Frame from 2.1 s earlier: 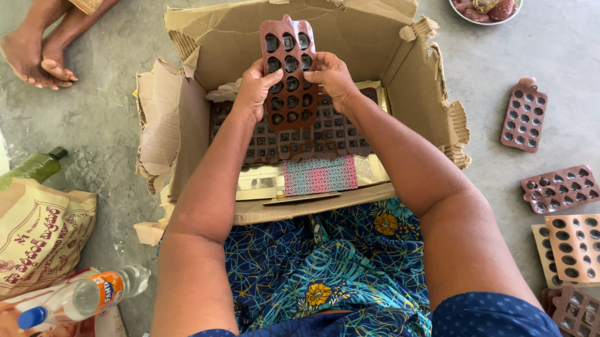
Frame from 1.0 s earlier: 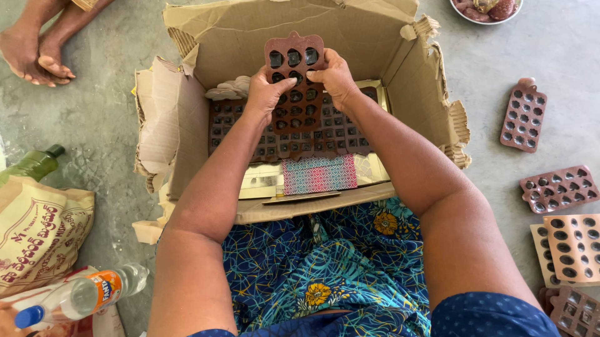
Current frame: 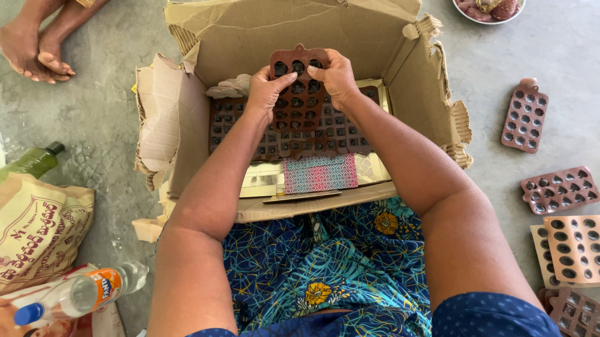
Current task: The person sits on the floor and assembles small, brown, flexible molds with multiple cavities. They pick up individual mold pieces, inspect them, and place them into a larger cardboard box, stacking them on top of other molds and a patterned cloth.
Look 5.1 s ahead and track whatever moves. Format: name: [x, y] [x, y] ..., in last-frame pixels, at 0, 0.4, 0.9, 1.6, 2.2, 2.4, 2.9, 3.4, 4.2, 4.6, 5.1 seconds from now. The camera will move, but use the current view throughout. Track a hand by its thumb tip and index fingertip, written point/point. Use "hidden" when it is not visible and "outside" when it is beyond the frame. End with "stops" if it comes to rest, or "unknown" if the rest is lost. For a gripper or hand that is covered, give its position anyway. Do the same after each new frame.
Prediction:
brown heart-cavity silicone mold: [298, 91] [297, 92] [300, 94] [301, 94] [303, 91] [305, 91] [302, 88] [296, 83] [303, 75] [304, 68] [299, 66]
left hand: [295, 76]/[290, 69] [294, 76]/[288, 68] [296, 77]/[291, 71] [284, 67]/[288, 63] [286, 64]/[288, 66] [296, 72]/[295, 68] [294, 73]/[292, 66] [286, 65]/[284, 58] [289, 67]/[285, 54] [292, 72]/[290, 58] [286, 68]/[283, 53]
right hand: [309, 68]/[310, 56] [308, 71]/[308, 58] [301, 76]/[307, 58] [302, 74]/[310, 55] [306, 67]/[312, 50] [306, 67]/[312, 50] [310, 61]/[312, 46] [305, 67]/[307, 55] [311, 51]/[314, 45] [317, 45]/[319, 42] [310, 56]/[310, 49]

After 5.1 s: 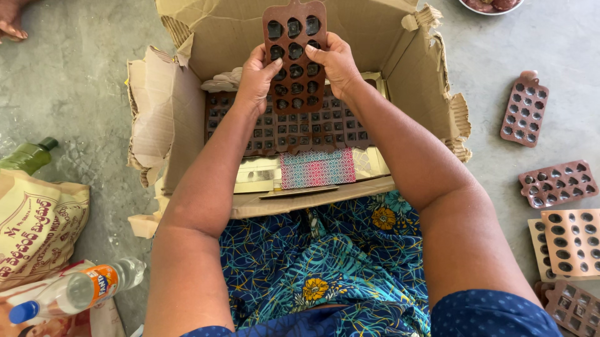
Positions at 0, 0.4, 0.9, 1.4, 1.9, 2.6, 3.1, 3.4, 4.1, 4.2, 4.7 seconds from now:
brown heart-cavity silicone mold: [296, 58] [306, 86] [321, 108] [329, 111] stops
left hand: [282, 60]/[279, 43] [293, 82]/[291, 77] [308, 112]/[296, 91] [308, 124]/[309, 117] [315, 133]/[315, 126] [312, 141]/[311, 132] [300, 128]/[303, 125] [298, 129]/[301, 124] [303, 138]/[310, 130] [303, 139]/[310, 129] [297, 140]/[313, 129]
right hand: [307, 47]/[307, 39] [314, 70]/[315, 65] [330, 94]/[338, 88] [340, 110]/[348, 107] [345, 105]/[351, 103] [344, 106]/[349, 105] [340, 113]/[352, 109] [339, 113]/[351, 108] [339, 113]/[350, 107] [339, 115]/[349, 109] [326, 131]/[317, 96]

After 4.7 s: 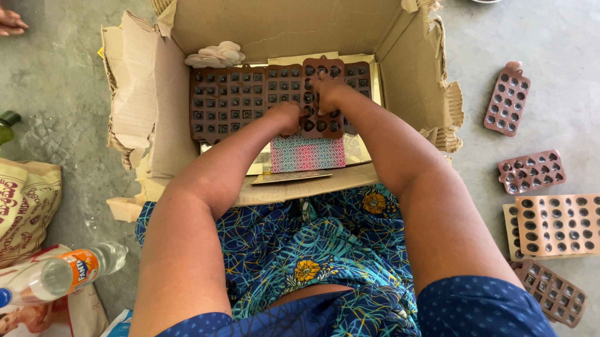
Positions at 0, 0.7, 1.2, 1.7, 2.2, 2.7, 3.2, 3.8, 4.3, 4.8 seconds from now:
brown square-cavity silicone mold: [551, 293] [551, 293] [551, 293] [551, 293] [551, 293] [551, 293] [551, 293] [551, 293] [556, 277] [552, 282]
left hand: [291, 124]/[308, 113] [292, 128]/[308, 118] [292, 128]/[308, 117] [296, 132]/[307, 117] [296, 130]/[307, 117] [291, 136]/[302, 121] [290, 135]/[296, 120] [283, 133]/[291, 118] [274, 125]/[279, 106] [278, 123]/[284, 105]
right hand: [321, 116]/[313, 79] [325, 124]/[312, 89] [325, 122]/[312, 90] [324, 121]/[312, 90] [323, 120]/[313, 90] [309, 86]/[297, 49] [302, 47]/outside [509, 177]/[529, 170] [558, 280]/[537, 297] [543, 260]/[538, 258]

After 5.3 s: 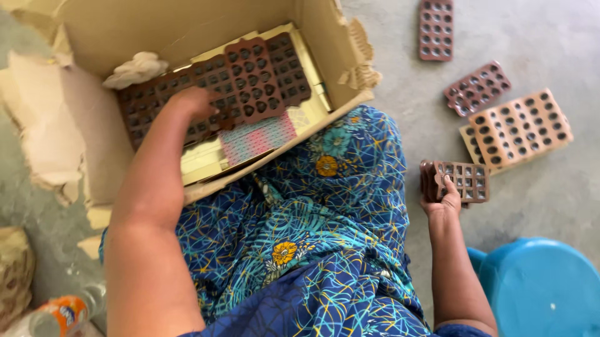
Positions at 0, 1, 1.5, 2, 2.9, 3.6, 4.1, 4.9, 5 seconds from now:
brown square-cavity silicone mold: [459, 183] [410, 97] [410, 92] [358, 0] [175, 20] [183, 31] [186, 39] [192, 44] [189, 46]
brown square-cavity silicone mold: hidden hidden hidden hidden [199, 46] [199, 57] [203, 64] stops
brown square-cavity silicone mold: [446, 183] [405, 110] [401, 111] [382, 91] stops
left hand: [215, 113]/[221, 94] [218, 114]/[222, 95] [217, 108]/[221, 85] [219, 92]/[217, 74] [168, 24]/[158, 8] [175, 31]/[168, 18] [186, 35]/[169, 19] [184, 33]/[169, 17] [180, 29]/[168, 18]
right hand: [446, 172]/[438, 166] [405, 111]/[411, 103] [422, 104]/[430, 86] outside [201, 30]/[196, 23] [195, 34]/[189, 17] [196, 36]/[192, 23] [197, 16]/[195, 15] [196, 21]/[193, 19]

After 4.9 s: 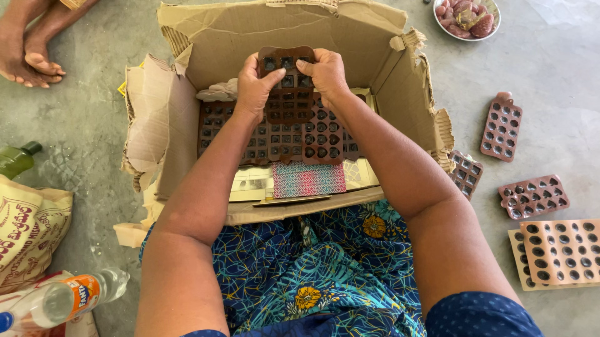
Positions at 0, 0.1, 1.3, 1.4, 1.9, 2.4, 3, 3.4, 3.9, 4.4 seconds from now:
brown square-cavity silicone mold: [288, 82] [285, 83] [290, 90] [290, 90] [297, 82] [291, 78] [297, 73] [288, 75] [292, 73] [294, 73]
left hand: [283, 71]/[274, 56] [281, 68]/[273, 57] [278, 69]/[279, 63] [278, 68]/[279, 64] [287, 80]/[284, 66] [280, 74]/[277, 61] [289, 80]/[286, 66] [278, 69]/[275, 56] [288, 78]/[280, 56] [291, 78]/[280, 55]
right hand: [298, 61]/[296, 59] [295, 65]/[293, 62] [291, 69]/[296, 60] [291, 71]/[296, 60] [298, 61]/[303, 52] [293, 77]/[301, 48] [299, 67]/[307, 44] [295, 76]/[298, 47] [300, 69]/[301, 45] [295, 68]/[301, 49]

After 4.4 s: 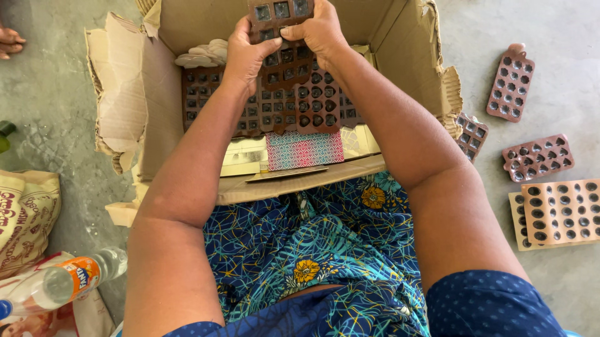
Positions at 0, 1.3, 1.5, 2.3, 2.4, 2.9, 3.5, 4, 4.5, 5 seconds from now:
brown square-cavity silicone mold: [283, 36] [274, 37] [275, 38] [273, 34] [271, 32] [278, 25] [274, 23] [270, 22] stops
brown square-cavity silicone mold: [286, 63] [277, 98] stops
left hand: [280, 43]/[266, 15] [269, 35]/[256, 15] [270, 36]/[255, 15] [267, 31]/[255, 16] [263, 29]/[252, 16] [271, 36]/[263, 20] [265, 32]/[257, 14] [261, 31]/[252, 15] stops
right hand: [284, 30]/[291, 7] [283, 38]/[278, 9] [279, 39]/[278, 10] [279, 34]/[278, 9] [280, 32]/[279, 9] [292, 14]/[294, 6] [293, 15]/[294, 11] [277, 42]/[279, 17] [279, 40]/[284, 12] [280, 36]/[281, 16]

